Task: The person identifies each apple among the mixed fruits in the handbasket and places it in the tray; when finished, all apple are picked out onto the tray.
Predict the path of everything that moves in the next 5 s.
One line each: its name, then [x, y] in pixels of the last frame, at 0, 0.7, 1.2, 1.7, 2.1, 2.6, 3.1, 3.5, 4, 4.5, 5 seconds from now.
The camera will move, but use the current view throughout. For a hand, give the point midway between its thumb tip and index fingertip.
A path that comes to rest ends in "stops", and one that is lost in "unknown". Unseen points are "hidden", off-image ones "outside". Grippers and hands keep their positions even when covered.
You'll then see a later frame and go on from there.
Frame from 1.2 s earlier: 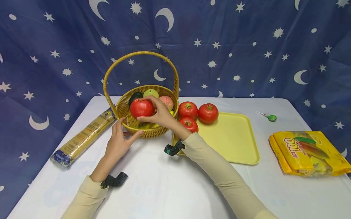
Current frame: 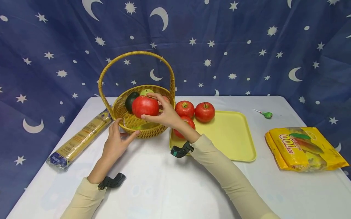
red apple: [145, 108] [154, 107] [159, 107] [165, 106] [170, 107] [176, 106] [183, 104] [187, 105] [186, 111] [189, 112] [193, 113]
right hand: [144, 105] [152, 105] [159, 104] [164, 102] [170, 103] [175, 101] [181, 99] [186, 102] [185, 108] [188, 111] [194, 111]

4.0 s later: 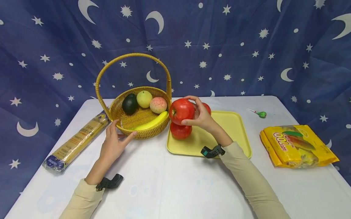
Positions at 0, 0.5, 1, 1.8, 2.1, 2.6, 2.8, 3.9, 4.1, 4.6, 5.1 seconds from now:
red apple: [182, 111] [186, 112] [189, 114] [198, 111] [199, 114] [203, 117] [204, 118] [205, 125] [205, 127] [204, 131] [207, 131]
right hand: [181, 109] [184, 111] [190, 112] [198, 109] [199, 112] [203, 116] [204, 117] [203, 124] [203, 125] [202, 129] [206, 129]

